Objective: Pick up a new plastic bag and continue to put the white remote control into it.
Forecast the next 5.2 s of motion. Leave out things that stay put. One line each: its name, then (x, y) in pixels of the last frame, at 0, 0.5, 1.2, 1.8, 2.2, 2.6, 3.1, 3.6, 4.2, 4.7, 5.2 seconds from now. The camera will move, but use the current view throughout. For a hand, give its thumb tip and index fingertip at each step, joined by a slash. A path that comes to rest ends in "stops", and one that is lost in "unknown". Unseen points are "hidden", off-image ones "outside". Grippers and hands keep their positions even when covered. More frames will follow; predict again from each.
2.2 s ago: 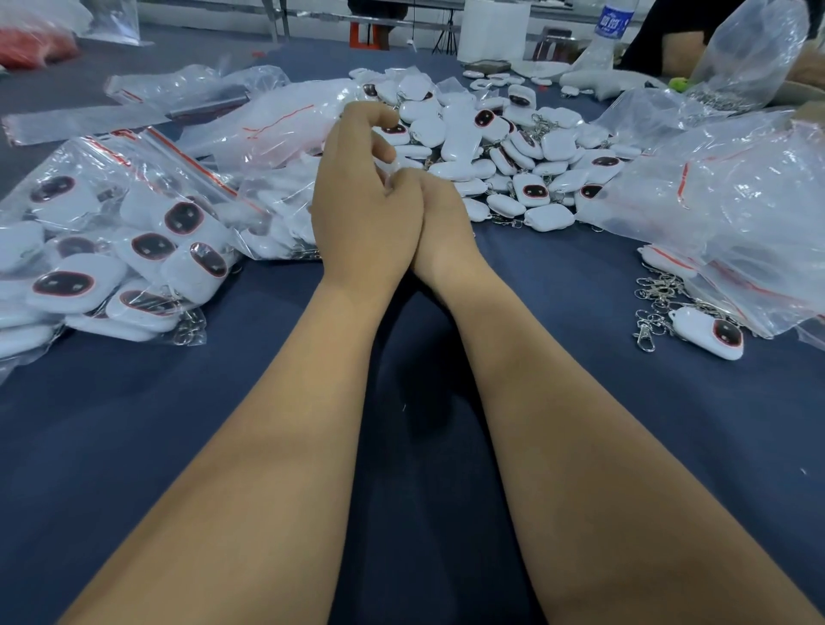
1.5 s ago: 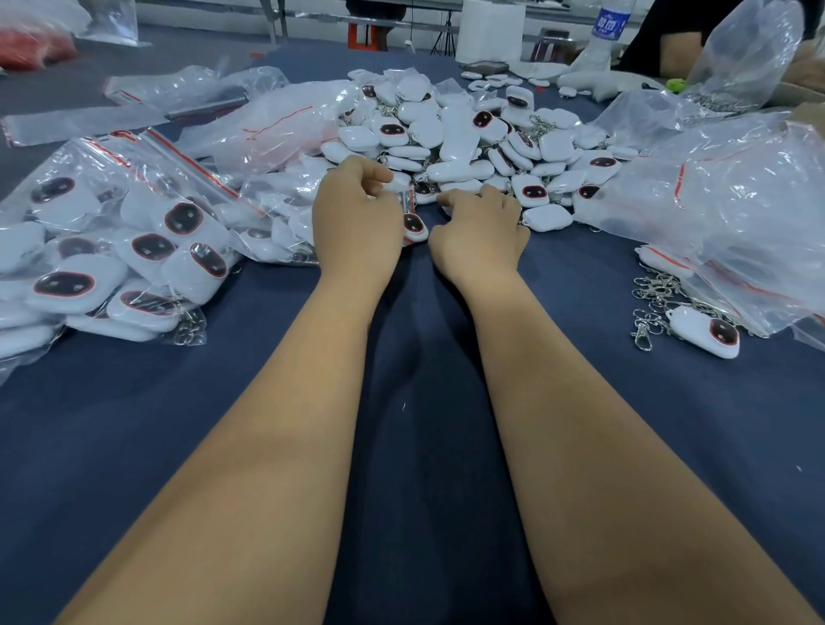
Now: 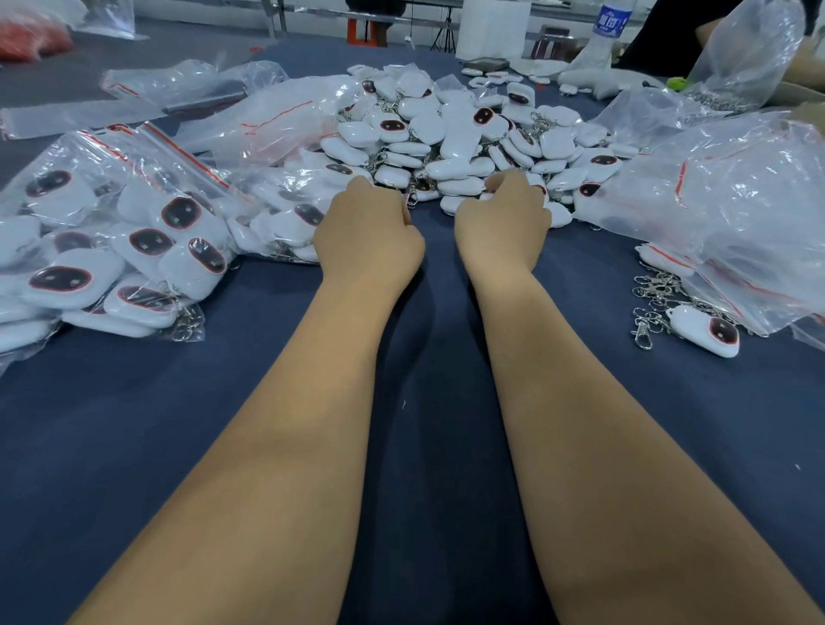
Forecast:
clear zip bag of remotes: (297, 219) (297, 219) (296, 220) (296, 219) (296, 220) (297, 220) (296, 220) (281, 215) (302, 218) (280, 215) (276, 219)
white remote control keychain: (490, 196) (433, 191) (411, 197) (408, 197) (408, 196) (410, 196) (433, 177) (410, 164) hidden hidden hidden
left hand: (390, 223)/(401, 219) (376, 200)/(381, 179) (386, 195)/(400, 179) (389, 190)/(393, 185) (396, 187)/(397, 190) (396, 197)/(401, 191) (389, 219)/(383, 154) (372, 167)/(369, 129) (392, 212)/(413, 202) (365, 217)/(385, 193) (353, 166)/(370, 137)
right hand: (481, 205)/(488, 180) (417, 200)/(426, 168) (400, 208)/(414, 187) (418, 207)/(405, 184) (421, 212)/(405, 185) (420, 215)/(404, 185) (441, 187)/(437, 164) (405, 184)/(424, 177) (463, 202)/(462, 165) (433, 215)/(441, 186) (438, 170)/(449, 166)

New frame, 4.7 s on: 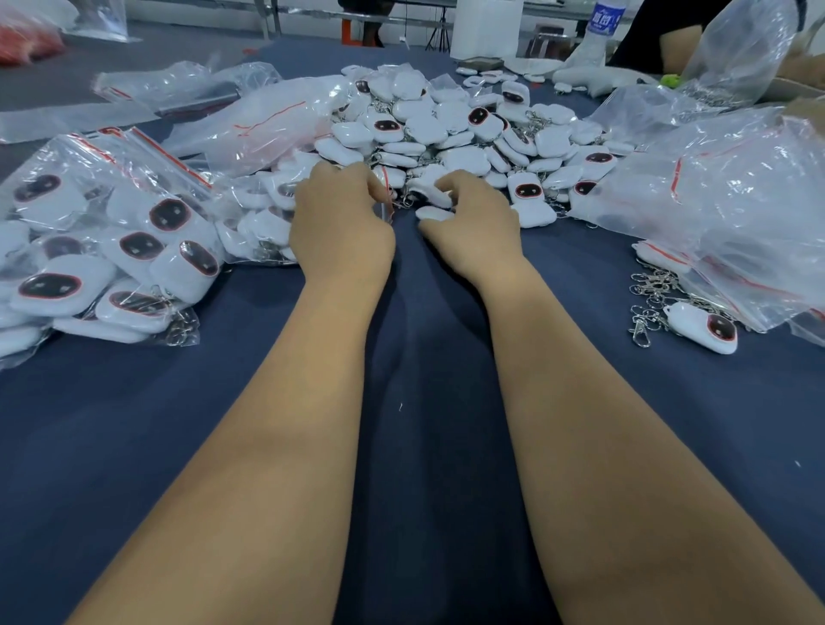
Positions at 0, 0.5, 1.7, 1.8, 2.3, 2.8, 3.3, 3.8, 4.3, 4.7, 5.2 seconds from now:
clear zip bag of remotes: (273, 216) (270, 221) (286, 219) (287, 219) (290, 222) (292, 222) (290, 220) (280, 220) (273, 221) (262, 218) (266, 216)
white remote control keychain: (429, 192) (426, 186) (404, 189) (405, 193) (412, 196) (416, 199) (413, 195) (433, 172) (417, 161) (392, 184) hidden
left hand: (359, 217)/(379, 193) (347, 166)/(364, 137) (399, 186)/(397, 163) (392, 189)/(402, 162) (397, 194)/(418, 170) (404, 194)/(424, 175) (397, 185)/(414, 162) (386, 215)/(372, 179) (356, 186)/(366, 163) (351, 160)/(367, 136) (374, 154)/(394, 141)
right hand: (428, 215)/(436, 186) (433, 170)/(443, 166) (407, 206)/(401, 187) (410, 193)/(403, 182) (419, 193)/(410, 183) (422, 192)/(417, 185) (411, 195)/(411, 181) (432, 168)/(449, 165) (415, 178)/(432, 157) (385, 188)/(385, 194) (396, 234)/(392, 235)

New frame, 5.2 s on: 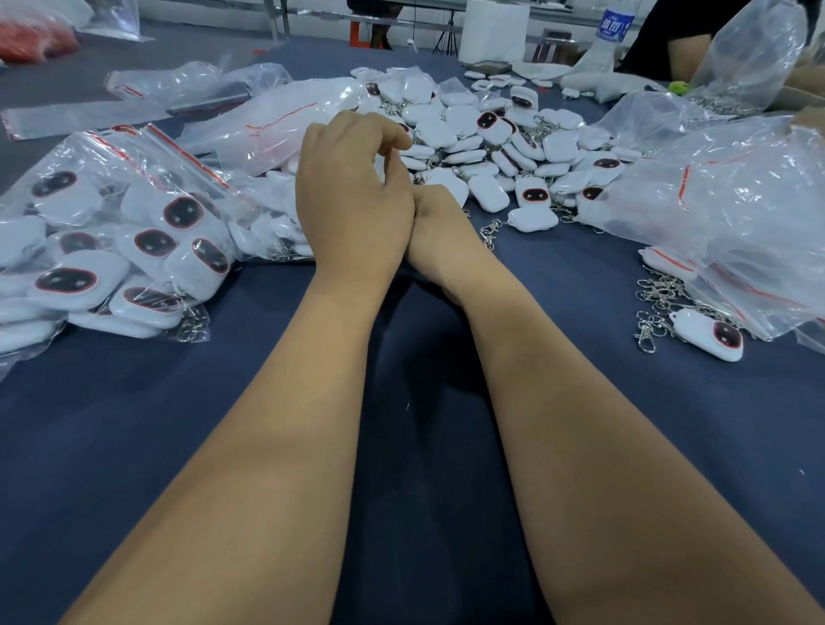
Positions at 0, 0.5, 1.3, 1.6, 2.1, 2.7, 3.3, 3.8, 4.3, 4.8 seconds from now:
clear zip bag of remotes: (277, 216) (277, 221) (307, 223) (298, 224) (298, 225) (300, 225) (300, 225) (300, 225) (300, 226) (308, 226)
white remote control keychain: hidden (421, 218) (444, 204) (436, 177) (424, 185) (426, 180) (426, 189) (428, 192) (429, 191) (439, 181)
left hand: (385, 157)/(405, 144) (371, 165)/(390, 144) (421, 193)/(439, 150) (386, 185)/(391, 146) (415, 195)/(423, 155) (420, 192)/(433, 157) (407, 203)/(433, 166) (418, 191)/(433, 164) (422, 184)/(431, 165) (421, 194)/(445, 161)
right hand: (404, 236)/(401, 237) (431, 211)/(409, 197) (448, 208)/(432, 206) (447, 188)/(437, 182) (425, 209)/(411, 187) (421, 198)/(414, 182) (420, 185)/(414, 181) (425, 193)/(422, 189) (426, 193)/(430, 190) (439, 184)/(434, 179)

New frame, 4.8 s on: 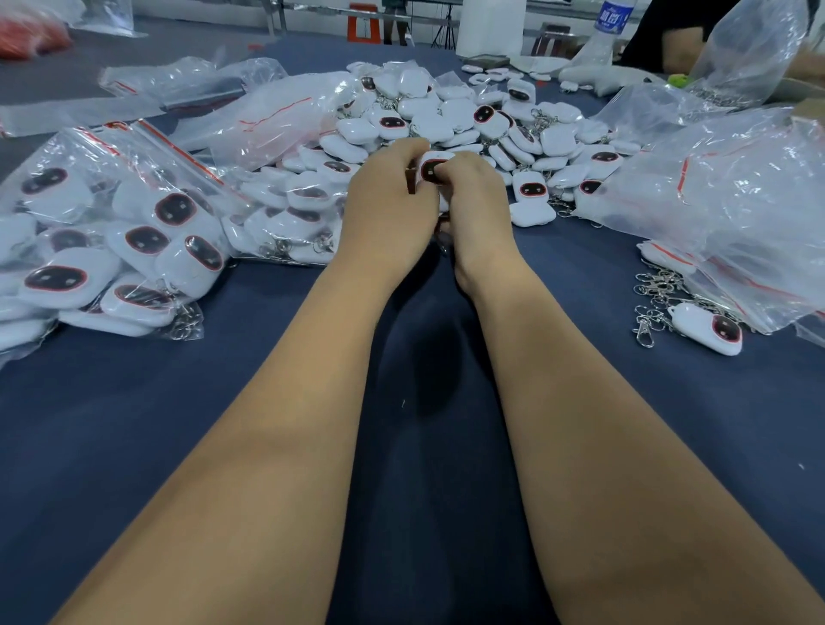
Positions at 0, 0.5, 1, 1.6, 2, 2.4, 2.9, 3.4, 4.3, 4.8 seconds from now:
clear zip bag of remotes: (302, 222) (269, 221) (259, 216) (275, 216) (280, 218) stops
white remote control keychain: (434, 175) (445, 166) (412, 193) (422, 191) hidden hidden hidden hidden hidden hidden
white remote control keychain: (532, 214) (532, 214) (532, 214) (532, 214) (532, 214) (500, 193) (460, 166) (415, 185) (411, 196) (412, 197)
left hand: (416, 188)/(440, 155) (385, 200)/(369, 195) (359, 131)/(372, 136) (389, 164)/(397, 135) (376, 207)/(396, 180) (383, 203)/(407, 197) (391, 202)/(415, 191) (373, 194)/(393, 148) (392, 174)/(391, 169) (395, 177)/(392, 175)
right hand: (435, 178)/(429, 173) (453, 163)/(458, 158) (379, 194)/(363, 195) (397, 199)/(388, 203) (467, 201)/(453, 171) (495, 221)/(498, 205) (444, 165)/(451, 174) (402, 198)/(403, 202) (417, 196)/(422, 204) (423, 200)/(424, 208)

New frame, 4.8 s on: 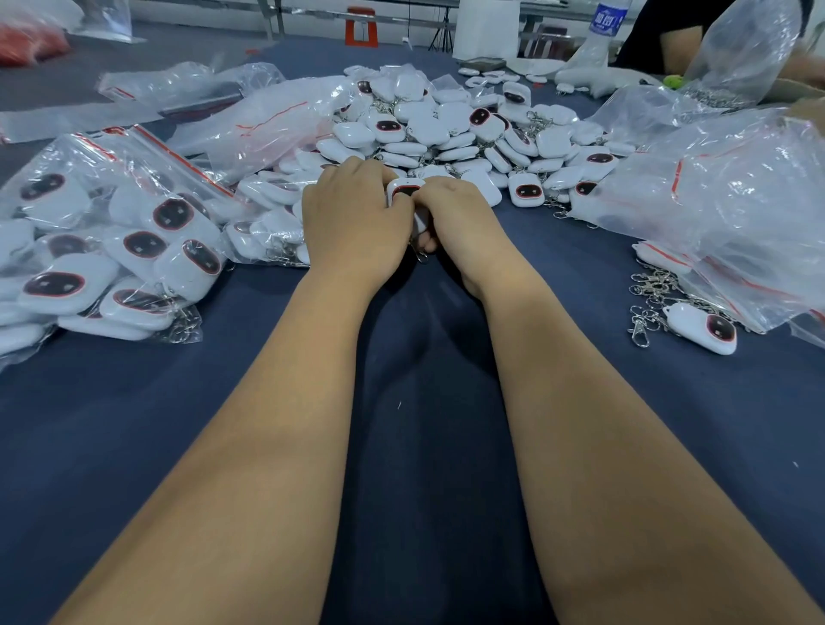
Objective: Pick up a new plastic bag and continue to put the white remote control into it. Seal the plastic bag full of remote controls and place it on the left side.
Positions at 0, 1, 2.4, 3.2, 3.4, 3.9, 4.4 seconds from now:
clear zip bag of remotes: (284, 222) (256, 222) (401, 257) (396, 250) stops
white remote control keychain: (407, 200) (398, 172) (442, 215) (432, 216) (432, 220) (427, 218) (424, 218)
left hand: (391, 180)/(388, 178) (349, 164)/(354, 172) (375, 130)/(403, 176) (345, 165)/(354, 170) (342, 169)/(346, 167) (352, 167)/(361, 174) (342, 168)/(351, 174)
right hand: (419, 202)/(420, 211) (407, 175)/(420, 170) (424, 177)/(436, 149) (438, 158)/(441, 177) (441, 164)/(454, 187) (450, 165)/(447, 183) (429, 173)/(428, 187)

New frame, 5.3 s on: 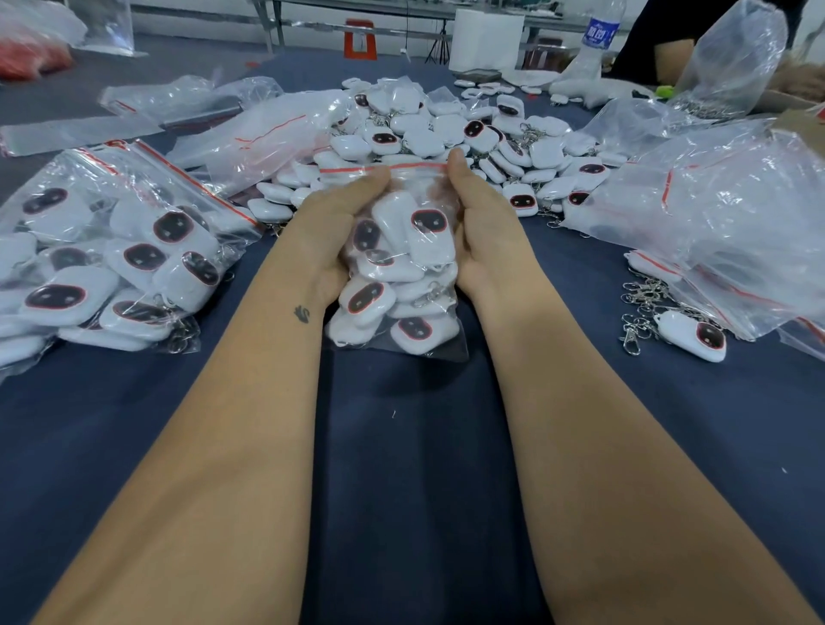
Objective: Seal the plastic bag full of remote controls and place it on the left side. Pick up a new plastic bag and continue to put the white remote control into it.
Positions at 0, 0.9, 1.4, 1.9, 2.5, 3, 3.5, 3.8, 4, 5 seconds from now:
clear zip bag of remotes: (397, 262) (400, 261) (399, 264) (400, 266) (401, 263) (391, 261) (123, 171) outside stops
empty clear zip bag: hidden hidden hidden hidden hidden hidden hidden hidden (299, 103) (361, 177)
left hand: (390, 174)/(406, 194) (378, 181)/(383, 190) (395, 190)/(394, 194) (399, 192)/(402, 190) (346, 161)/(385, 183) (382, 188)/(391, 218) (178, 96)/(189, 117) (190, 11)/outside (273, 117)/(289, 89) (346, 200)/(365, 182)
right hand: (439, 161)/(417, 180) (415, 189)/(416, 192) (400, 197)/(407, 196) (400, 193)/(401, 188) (432, 166)/(409, 189) (464, 154)/(425, 194) (238, 184)/(255, 190) (138, 227)/(133, 219) (252, 229)/(222, 214) (365, 170)/(366, 157)

